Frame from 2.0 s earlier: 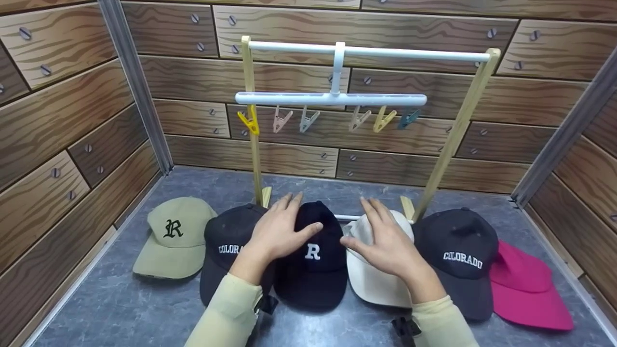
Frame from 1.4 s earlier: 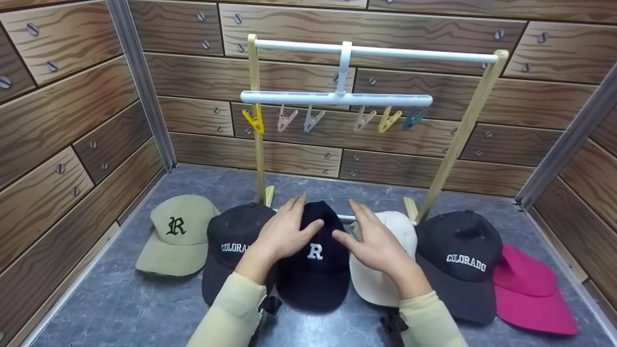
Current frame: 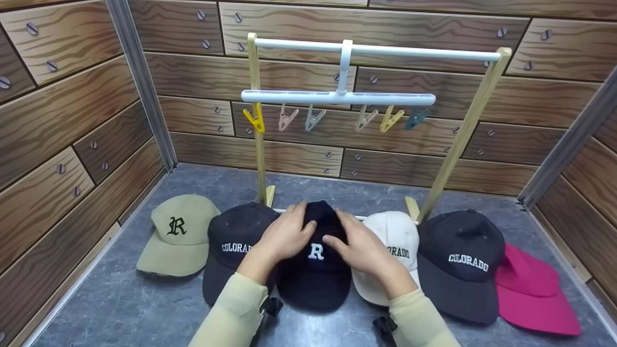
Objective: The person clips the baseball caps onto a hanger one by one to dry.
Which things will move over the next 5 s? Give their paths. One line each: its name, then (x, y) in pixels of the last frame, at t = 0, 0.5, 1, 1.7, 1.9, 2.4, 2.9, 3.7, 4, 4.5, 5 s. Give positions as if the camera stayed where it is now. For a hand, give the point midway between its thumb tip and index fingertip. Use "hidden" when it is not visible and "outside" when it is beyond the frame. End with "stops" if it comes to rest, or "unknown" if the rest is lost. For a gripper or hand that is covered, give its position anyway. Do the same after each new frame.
right hand: (339, 224) (340, 224) (342, 225) (340, 228) (340, 229) (339, 229) (339, 227) (340, 223) (340, 221) (340, 219) (347, 214)

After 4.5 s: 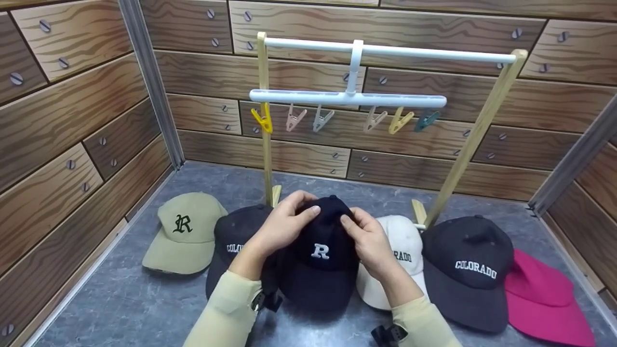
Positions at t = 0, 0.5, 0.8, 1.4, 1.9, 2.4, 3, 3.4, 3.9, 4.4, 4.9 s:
navy cap with white R: (319, 255) (329, 253) (335, 251) (347, 247) (354, 241) (362, 234) (373, 221) (378, 214) (388, 208) (394, 201) (395, 194)
left hand: (329, 209) (330, 215) (336, 214) (346, 210) (352, 204) (363, 197) (374, 184) (379, 177) (388, 173) (394, 166) (396, 159)
right hand: (347, 221) (353, 216) (360, 214) (371, 210) (377, 206) (386, 199) (398, 187) (401, 182) (411, 176) (417, 169) (419, 162)

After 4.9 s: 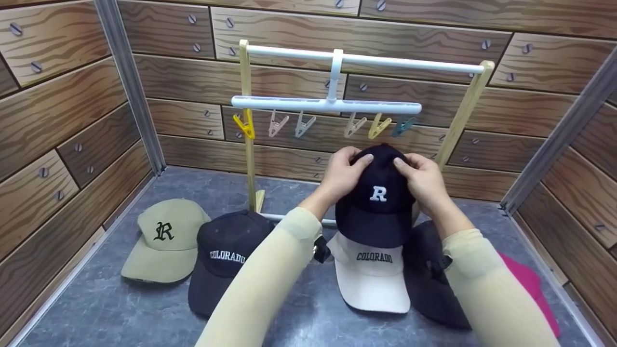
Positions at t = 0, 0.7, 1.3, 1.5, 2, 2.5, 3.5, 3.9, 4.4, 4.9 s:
right hand: (398, 166) (398, 161) (398, 159) (399, 160) (399, 157) (405, 139) (405, 125) (405, 129) (405, 136) (406, 140)

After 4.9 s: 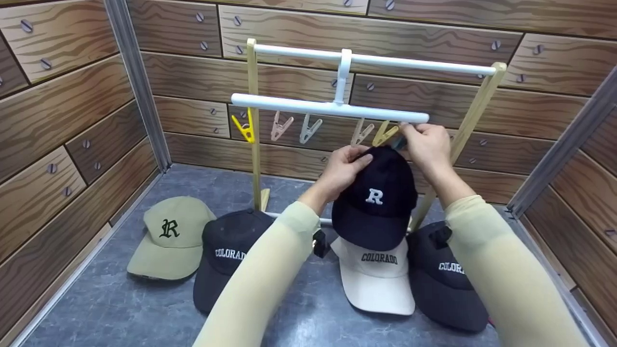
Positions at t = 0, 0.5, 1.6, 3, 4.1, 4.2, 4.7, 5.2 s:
navy cap with white R: (374, 199) (373, 199) (377, 198) (380, 187) (370, 197) stops
white hanger with colored clips: (334, 109) (328, 109) (329, 107) (324, 106) (317, 100) stops
left hand: (381, 160) (379, 160) (377, 159) (370, 156) (352, 170) (350, 170) (339, 178) (332, 185)
right hand: (413, 141) (407, 142) (397, 144) (397, 136) (398, 151) (398, 153) (396, 162) (387, 172)

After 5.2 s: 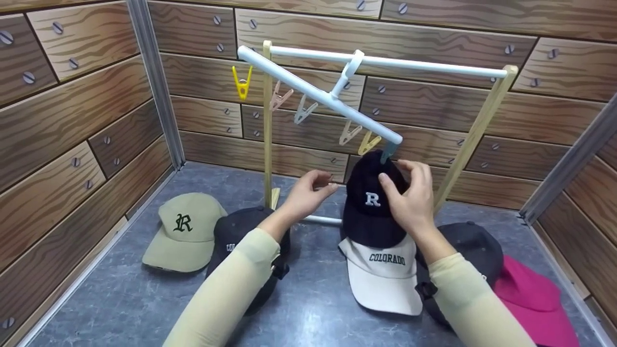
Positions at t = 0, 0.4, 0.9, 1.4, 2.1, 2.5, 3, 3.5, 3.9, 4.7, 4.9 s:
dark gray COLORADO cap: (236, 246) (236, 246) (236, 246) (236, 246) (236, 246) (236, 246) (236, 246) (236, 246) (250, 259) stops
left hand: (342, 185) (333, 190) (320, 191) (307, 191) (287, 192) (279, 194) (270, 196) (264, 201) (263, 208) (265, 214) (266, 216)
right hand: (397, 173) (383, 180) (364, 190) (342, 197) (319, 205) (308, 210) (297, 215) (291, 218) (288, 220) (283, 224) (283, 224)

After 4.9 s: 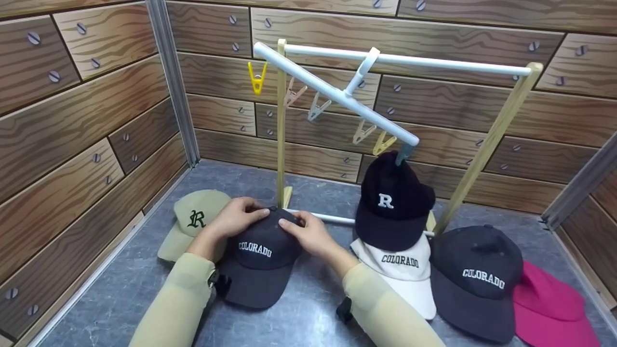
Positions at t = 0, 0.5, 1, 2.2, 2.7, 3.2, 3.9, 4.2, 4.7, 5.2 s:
dark gray COLORADO cap: (259, 257) (259, 258) (256, 262) (267, 261) (273, 260) (277, 258) (287, 252) (291, 249) (297, 247) (304, 243)
left hand: (278, 215) (278, 217) (278, 218) (281, 215) (284, 213) (289, 210) (296, 205) (299, 203) (305, 202) (311, 199)
right hand: (294, 222) (292, 224) (289, 229) (294, 223) (300, 221) (305, 220) (314, 215) (317, 213) (324, 211) (330, 206)

